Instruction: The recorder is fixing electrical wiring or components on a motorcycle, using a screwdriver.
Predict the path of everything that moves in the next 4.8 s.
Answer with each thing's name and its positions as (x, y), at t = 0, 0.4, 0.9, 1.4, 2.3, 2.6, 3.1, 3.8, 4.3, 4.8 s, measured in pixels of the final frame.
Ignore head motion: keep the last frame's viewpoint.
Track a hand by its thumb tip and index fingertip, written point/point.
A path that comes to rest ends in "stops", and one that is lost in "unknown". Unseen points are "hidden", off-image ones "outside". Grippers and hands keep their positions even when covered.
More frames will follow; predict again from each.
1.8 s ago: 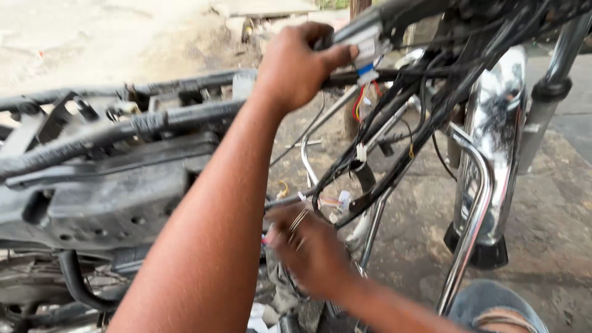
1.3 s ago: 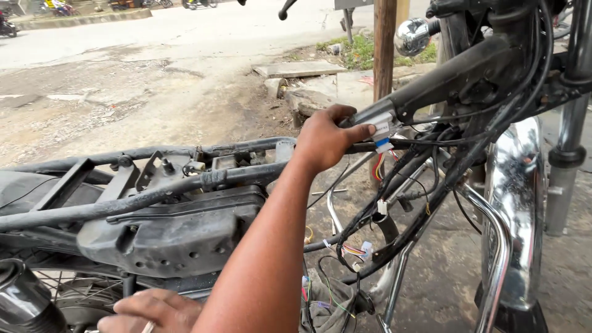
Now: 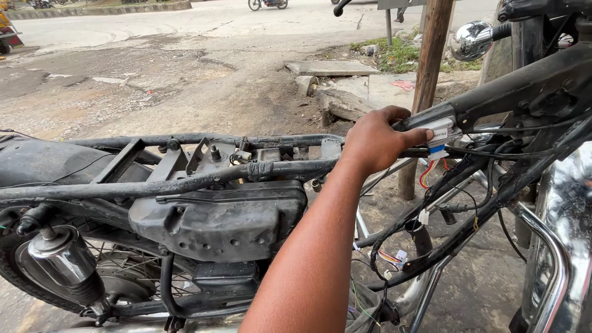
green-handled screwdriver: hidden hidden (545, 178) (564, 168) (433, 198) (486, 261) (528, 289) (524, 323) (531, 307) (573, 161)
left hand: (430, 137)/(405, 120) (436, 135)/(412, 120) (446, 130)/(419, 113) (450, 127)/(422, 109) (436, 160)/(449, 170) (434, 220)/(432, 209) (467, 287)/(468, 270) outside/(492, 324) outside/(505, 292) (484, 150)/(476, 97)

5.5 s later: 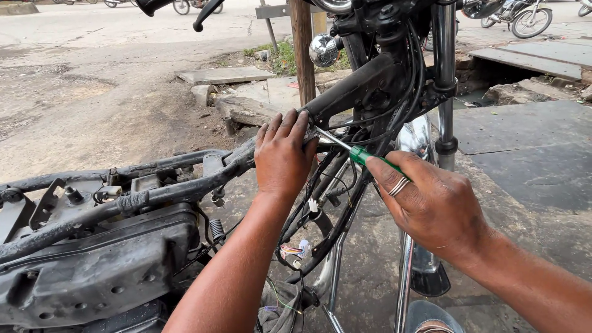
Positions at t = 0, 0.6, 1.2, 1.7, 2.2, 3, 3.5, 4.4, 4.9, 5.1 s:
green-handled screwdriver: (357, 154) (349, 147) (346, 148) (344, 139) (349, 142) (350, 129) (354, 135) stops
right hand: (381, 188)/(370, 155) (379, 174)/(359, 150) (367, 180)/(368, 150) (358, 170)/(368, 126) (358, 161)/(363, 144) (364, 141)/(370, 131) (373, 142)/(374, 132) (372, 133)/(378, 127) (371, 130)/(377, 133) (354, 150)/(374, 125)

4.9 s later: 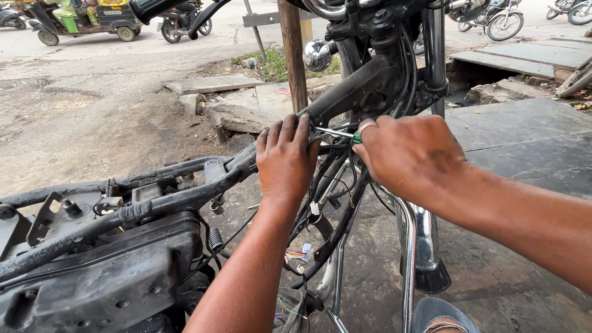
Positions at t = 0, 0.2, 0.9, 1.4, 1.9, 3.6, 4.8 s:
green-handled screwdriver: (354, 138) (350, 139) (339, 137) (337, 136) (338, 132) (404, 136) hidden
left hand: (317, 141)/(303, 114) (316, 141)/(302, 116) (306, 162)/(281, 113) (298, 157)/(288, 130) (296, 152)/(289, 124) (294, 152)/(282, 117) (294, 209)/(278, 190)
right hand: (370, 132)/(376, 135) (354, 153)/(371, 128) (371, 144)/(364, 129) (365, 142)/(370, 138) (382, 147)/(369, 132) (406, 156)/(408, 136) outside

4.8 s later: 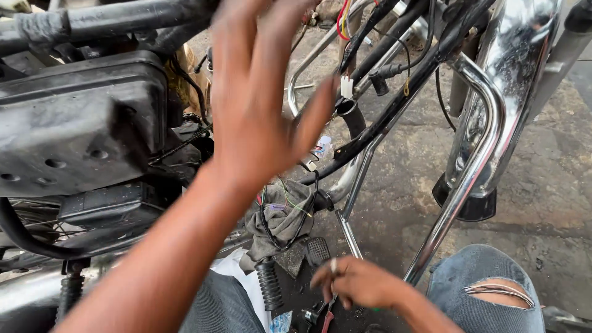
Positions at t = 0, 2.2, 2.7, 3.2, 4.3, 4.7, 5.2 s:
green-handled screwdriver: hidden hidden hidden (432, 198) (349, 75) (361, 76) (364, 77)
black wiring harness with connectors: (340, 81) (340, 81) (370, 69) (362, 69) (353, 13) (353, 7) (373, 12)
left hand: (325, 71)/(301, 18) (365, 199)/(356, 188) (354, 108)/(383, 79) (376, 10)/(375, 9) outside outside outside

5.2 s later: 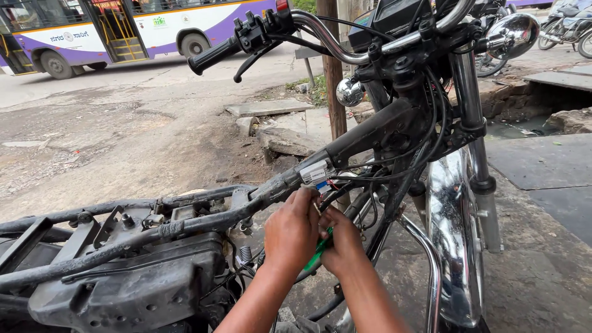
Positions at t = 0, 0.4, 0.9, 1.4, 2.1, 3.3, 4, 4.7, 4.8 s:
green-handled screwdriver: (326, 238) (328, 233) (331, 248) (328, 230) (333, 225) (334, 221) (328, 229) (321, 198) (324, 194)
left hand: (317, 203)/(314, 199) (311, 200)/(313, 194) (312, 192)/(311, 188) (309, 196)/(308, 195) (312, 194)/(309, 193) (305, 187)/(307, 192) (301, 186)/(300, 184) stops
right hand: (328, 208)/(323, 212) (328, 204)/(326, 201) (317, 214)/(313, 217) (321, 196)/(320, 194) (332, 186)/(325, 190) (330, 188)/(329, 192) (317, 190)/(316, 186) (308, 188)/(313, 180) (309, 186)/(315, 179)

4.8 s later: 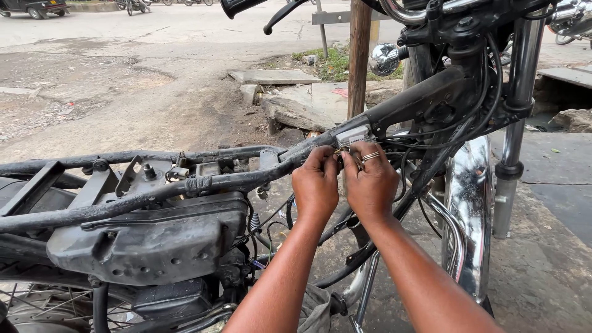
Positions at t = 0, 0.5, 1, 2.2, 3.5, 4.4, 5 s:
green-handled screwdriver: (359, 165) (347, 178) (344, 192) (349, 188) hidden (399, 189) (394, 192)
black wiring harness with connectors: (339, 166) (340, 167) (339, 168) (341, 171) (358, 164) stops
left hand: (331, 155)/(330, 152) (332, 155)/(332, 151) (333, 155)/(333, 152) (337, 152)/(333, 152) (346, 151)/(341, 154) (347, 149)/(341, 151) (347, 158)/(342, 158)
right hand: (342, 155)/(352, 148) (342, 159)/(344, 149) (345, 170)/(343, 153) (347, 170)/(342, 152) unknown

